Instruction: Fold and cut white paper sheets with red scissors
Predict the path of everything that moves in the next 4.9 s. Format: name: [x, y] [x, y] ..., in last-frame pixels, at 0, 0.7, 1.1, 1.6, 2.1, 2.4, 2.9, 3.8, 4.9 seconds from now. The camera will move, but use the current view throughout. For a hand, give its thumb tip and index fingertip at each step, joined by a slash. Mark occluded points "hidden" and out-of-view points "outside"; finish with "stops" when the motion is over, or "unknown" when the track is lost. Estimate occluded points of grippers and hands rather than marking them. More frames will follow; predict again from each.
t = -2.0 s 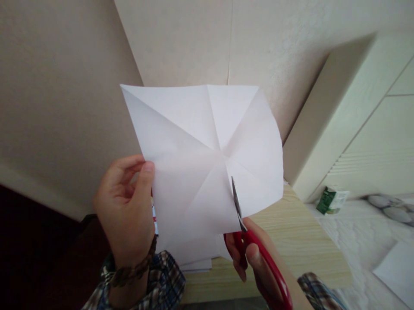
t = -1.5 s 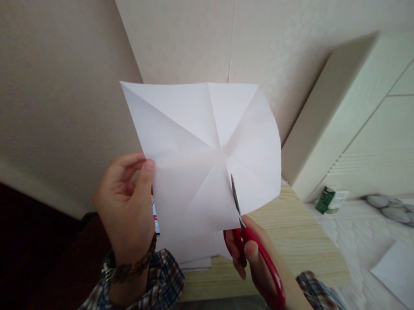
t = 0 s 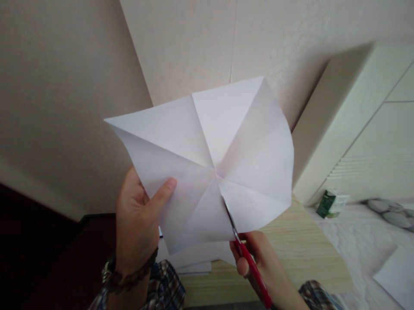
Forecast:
creased white paper sheet: [210, 169] [203, 173] [203, 172] [203, 171] [204, 172] [204, 175] [207, 179] [207, 181] [204, 178]
red-handled scissors: [245, 251] [247, 249] [248, 250] [247, 249] [246, 248] [247, 248] [249, 244] stops
left hand: [176, 178]/[163, 160] [174, 182]/[160, 164] [175, 183]/[160, 163] [176, 181]/[159, 163] [177, 180]/[163, 164] [178, 181]/[163, 163] [181, 184]/[167, 165] stops
right hand: [243, 265]/[230, 254] [246, 260]/[229, 258] [246, 261]/[230, 260] [243, 261]/[231, 257] [244, 257]/[234, 258] [243, 255]/[234, 257] [244, 244]/[235, 261] [245, 248]/[233, 251] [246, 248]/[232, 250]

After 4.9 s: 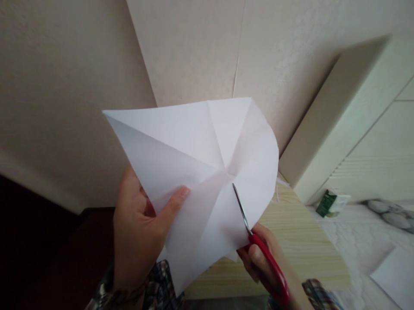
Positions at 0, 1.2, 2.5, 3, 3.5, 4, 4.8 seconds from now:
creased white paper sheet: [209, 176] [208, 176] [207, 179] [208, 180] [209, 182] [193, 177] [197, 177]
red-handled scissors: [254, 241] [255, 241] [254, 239] [253, 238] [254, 236] [261, 272] [255, 238]
left hand: [187, 184]/[166, 162] [185, 186]/[165, 161] [186, 186]/[167, 165] [190, 189]/[168, 166] [191, 192]/[168, 166] [173, 183]/[159, 168] [170, 187]/[164, 178]
right hand: [251, 247]/[235, 247] [244, 246]/[239, 245] [234, 238]/[244, 247] [242, 239]/[240, 245] [240, 232]/[239, 241] [248, 289]/[260, 276] [261, 246]/[245, 249]

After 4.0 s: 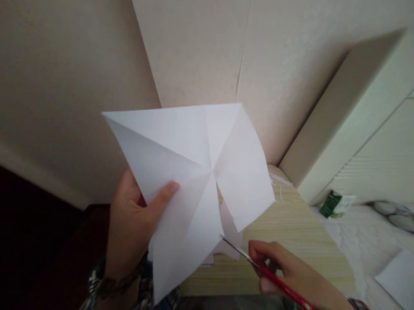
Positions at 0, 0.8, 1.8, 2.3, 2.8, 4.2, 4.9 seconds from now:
creased white paper sheet: [197, 175] [201, 175] [219, 184] [224, 187] [232, 188] [231, 199] [229, 199]
red-handled scissors: [264, 270] [260, 236] [262, 235] [262, 241] [269, 242] [278, 241] [276, 240]
left hand: [177, 181]/[163, 166] [174, 184]/[168, 175] [180, 181]/[136, 134] [211, 134]/[210, 137] [214, 152]/[216, 151] [206, 163]/[210, 156] [207, 166]/[209, 159]
right hand: [251, 287]/[263, 275] [266, 244]/[248, 248] [248, 236]/[254, 239] [245, 246]/[246, 244] [261, 249]/[246, 248] [275, 243]/[264, 261] [268, 241]/[256, 257]

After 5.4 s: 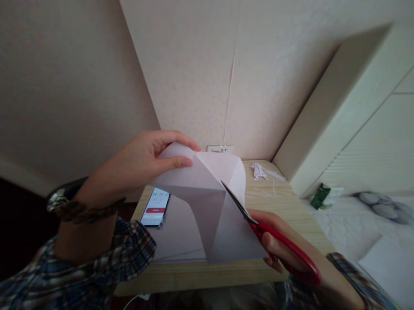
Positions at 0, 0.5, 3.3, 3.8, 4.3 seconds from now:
creased white paper sheet: [219, 194] [217, 195] [222, 206] [222, 208] [220, 203]
red-handled scissors: [263, 230] [264, 232] hidden hidden [263, 239]
left hand: [196, 159]/[199, 153] [196, 160]/[199, 154] [201, 173]/[204, 167] [200, 172]/[205, 169] [195, 174]/[199, 168]

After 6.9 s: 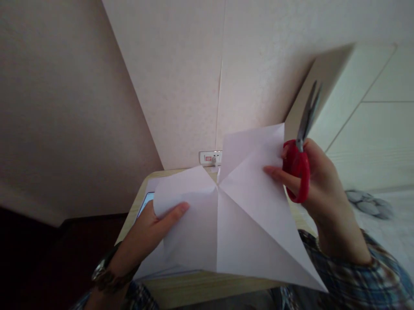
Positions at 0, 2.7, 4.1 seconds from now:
creased white paper sheet: [230, 205] [213, 203] [203, 198]
red-handled scissors: [300, 153] [256, 181] [253, 189]
left hand: [188, 202]/[185, 198] [195, 204]/[192, 194] [191, 192]/[181, 169]
right hand: [261, 166]/[284, 158] [227, 191]/[233, 183] [222, 198]/[235, 193]

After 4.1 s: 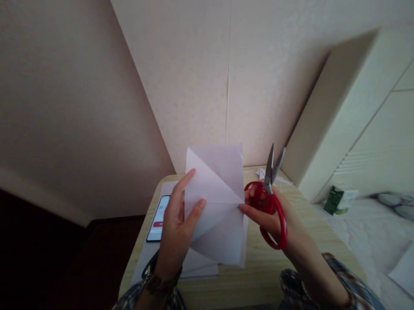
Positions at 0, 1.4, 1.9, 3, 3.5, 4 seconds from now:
creased white paper sheet: [216, 204] [180, 176] [160, 167] [211, 194] [206, 198] [209, 197]
red-handled scissors: [268, 195] [267, 226] [246, 258] [264, 242] [255, 246] [255, 245]
left hand: [204, 198]/[193, 175] [188, 190]/[179, 176] [176, 185]/[156, 164] [203, 198]/[167, 167] [201, 194]/[162, 169] [212, 204]/[194, 184]
right hand: [235, 204]/[249, 198] [257, 225]/[249, 235] [246, 258]/[240, 279] [278, 237]/[249, 272] [264, 243]/[240, 269] [260, 240]/[244, 280]

